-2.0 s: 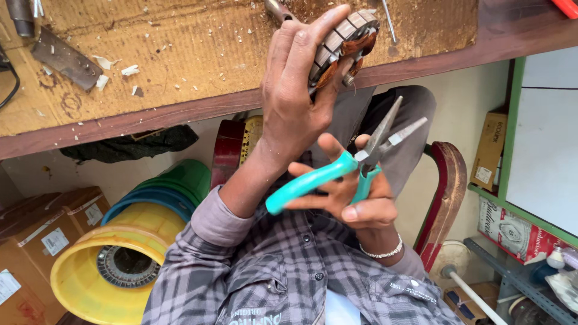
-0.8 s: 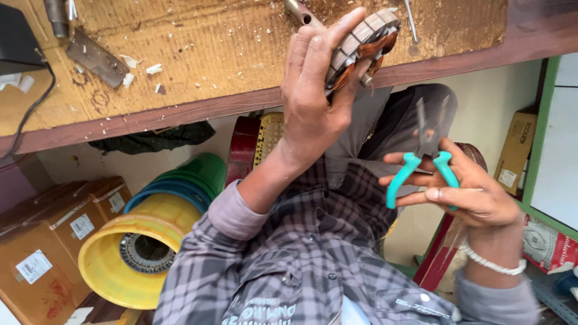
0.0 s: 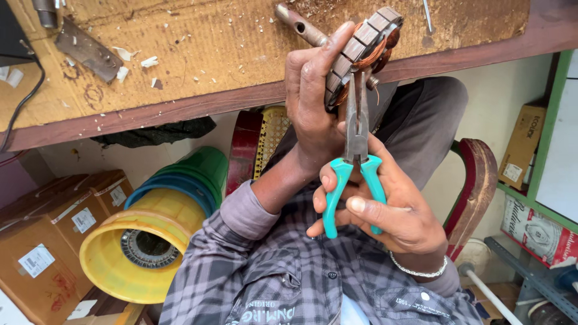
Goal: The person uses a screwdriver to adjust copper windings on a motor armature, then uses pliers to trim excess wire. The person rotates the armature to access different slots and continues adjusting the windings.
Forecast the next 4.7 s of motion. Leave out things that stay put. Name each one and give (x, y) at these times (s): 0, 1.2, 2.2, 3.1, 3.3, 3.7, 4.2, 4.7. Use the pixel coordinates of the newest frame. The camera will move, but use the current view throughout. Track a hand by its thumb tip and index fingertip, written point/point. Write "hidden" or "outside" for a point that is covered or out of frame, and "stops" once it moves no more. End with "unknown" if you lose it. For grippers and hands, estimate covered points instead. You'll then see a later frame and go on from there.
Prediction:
motor armature with copper windings: (363, 56) (362, 58) (360, 55) (361, 54) (368, 49) (372, 42) (365, 41) (366, 41)
teal-handled long-nose pliers: (356, 157) (361, 152) (369, 152) outside outside stops
left hand: (365, 73)/(338, 29) (363, 75)/(336, 41) (367, 72)/(335, 38) (365, 66)/(340, 25) (368, 62)/(350, 19) (369, 58)/(353, 18) (371, 54)/(347, 11) (373, 54)/(345, 10)
right hand: (356, 203)/(344, 128) (367, 188)/(353, 122) (372, 186)/(358, 125) (455, 5)/outside (395, 59)/(416, 34) (369, 57)/(394, 43) (371, 40)/(390, 49) (380, 45)/(395, 50)

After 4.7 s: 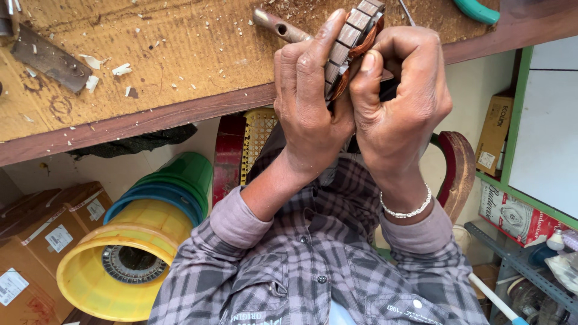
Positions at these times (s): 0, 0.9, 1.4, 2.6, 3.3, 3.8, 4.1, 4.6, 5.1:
motor armature with copper windings: (354, 47) (354, 46) (351, 39) (352, 43) (390, 87) (404, 82) (384, 81) (335, 53) (369, 17)
left hand: (362, 59)/(331, 17) (348, 61)/(336, 14) (354, 50)/(332, 5) (350, 59)/(332, 14) (396, 114)/(410, 112) (386, 134)/(391, 116) (363, 154)/(350, 37) (345, 127)/(351, 77) (354, 19)/outside
right hand: (369, 51)/(384, 55) (368, 55)/(389, 33) (372, 41)/(375, 48) (366, 47)/(385, 68) (424, 150)/(491, 25) (439, 151)/outside (455, 123)/outside (456, 68)/outside outside

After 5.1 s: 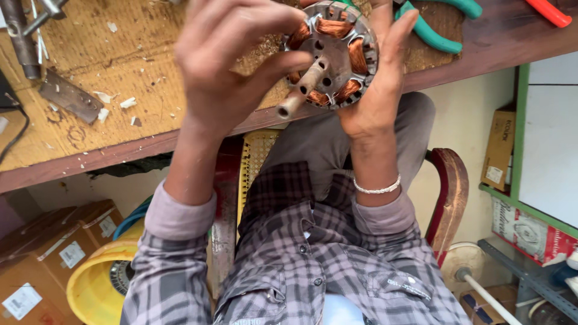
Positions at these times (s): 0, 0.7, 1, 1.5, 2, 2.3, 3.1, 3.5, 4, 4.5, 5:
motor armature with copper windings: (331, 56) (335, 52) (332, 53) (336, 52) (335, 54) (337, 55) (348, 59) (336, 57) (326, 59) (296, 95) (286, 105)
left hand: (309, 61)/(286, 23) (324, 32)/(333, 4) (321, 39)/(329, 18) (326, 43)/(339, 20) (336, 39)/(343, 19) (332, 34)/(337, 13) (326, 40)/(341, 21) (320, 46)/(324, 29) (221, 41)/(235, 38) (276, 120)/(262, 94) (304, 138)/(261, 82)
right hand: (425, 28)/outside (411, 20)/outside (409, 18)/outside (415, 17)/outside (414, 20)/outside (418, 20)/outside (432, 26)/outside (422, 24)/outside (417, 34)/outside (363, 115)/(380, 30) (328, 140)/(343, 98)

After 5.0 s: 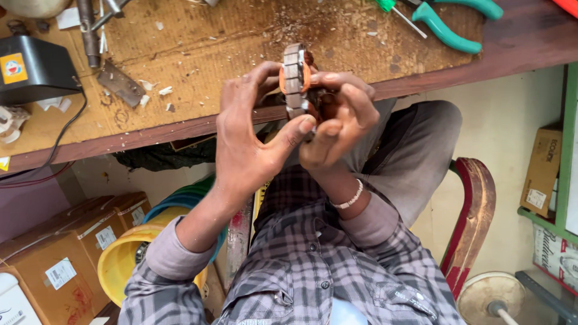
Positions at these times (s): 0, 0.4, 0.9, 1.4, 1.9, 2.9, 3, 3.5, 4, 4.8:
motor armature with copper windings: (297, 87) (284, 82) (282, 75) (274, 66) (267, 56) (279, 57) (279, 55) (284, 55) (282, 56) (286, 52)
left hand: (313, 121)/(275, 63) (295, 103)/(261, 52) (281, 99)/(270, 39) (282, 78)/(247, 27) (280, 74)/(225, 13) (287, 69)/(209, 2) (288, 71)/(209, 0) (292, 72)/(215, 5) (287, 69)/(225, 15) (287, 67)/(244, 25)
right hand: (336, 125)/(354, 84) (333, 86)/(362, 59) (310, 78)/(309, 59) (316, 66)/(297, 53) (292, 25)/(286, 37) (297, 51)/(310, 42) (299, 51)/(314, 43) (304, 51)/(315, 51) (334, 64)/(340, 55) (304, 50)/(316, 47)

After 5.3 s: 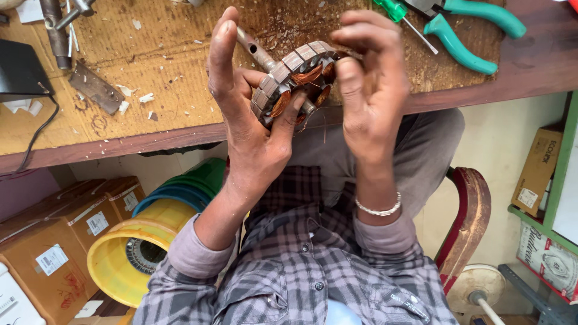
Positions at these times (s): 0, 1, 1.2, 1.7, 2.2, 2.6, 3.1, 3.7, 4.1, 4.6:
motor armature with copper windings: (294, 81) (295, 89) (296, 89) (296, 88) (289, 90) (287, 88) (284, 106) (279, 105) (272, 94) (288, 84)
left hand: (299, 93)/(227, 57) (287, 95)/(292, 81) (288, 91)/(292, 77) (285, 96)/(291, 84) (296, 78)/(280, 63) (296, 82)/(271, 67) (280, 118)/(249, 79) (291, 107)/(281, 68) (290, 100)/(249, 49) (295, 96)/(277, 55)
right hand: (348, 66)/(353, 32) (311, 89)/(325, 44) (308, 90)/(326, 47) (311, 90)/(327, 47) (308, 88)/(326, 48) (308, 89)/(323, 50) (307, 99)/(316, 59) (299, 127)/(306, 84) (286, 133)/(293, 76) (315, 103)/(307, 82)

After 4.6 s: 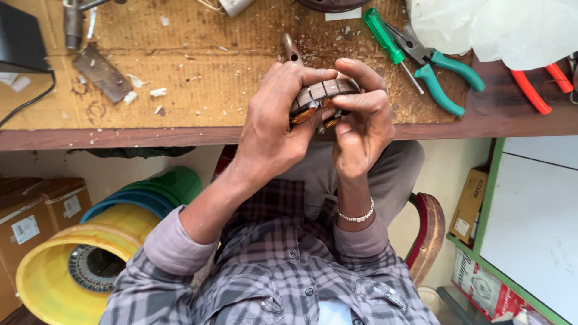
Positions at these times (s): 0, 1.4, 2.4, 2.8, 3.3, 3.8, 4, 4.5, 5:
motor armature with copper windings: (325, 99) (308, 146) (319, 153) (324, 145) (342, 112) (324, 92) (330, 89) (333, 81) (334, 82)
left hand: (327, 111)/(327, 74) (317, 170)/(307, 127) (326, 183)/(326, 150) (331, 170)/(332, 130) (330, 129)/(347, 88) (327, 107)/(325, 61) (330, 102)/(322, 42) (330, 97)/(332, 64) (329, 92)/(331, 65)
right hand: (341, 119)/(342, 100) (326, 161)/(335, 129) (332, 162)/(337, 154) (336, 137)/(341, 129) (358, 148)/(377, 110) (336, 113)/(343, 88) (353, 108)/(347, 92) (352, 99)/(347, 93) (352, 98)/(353, 83)

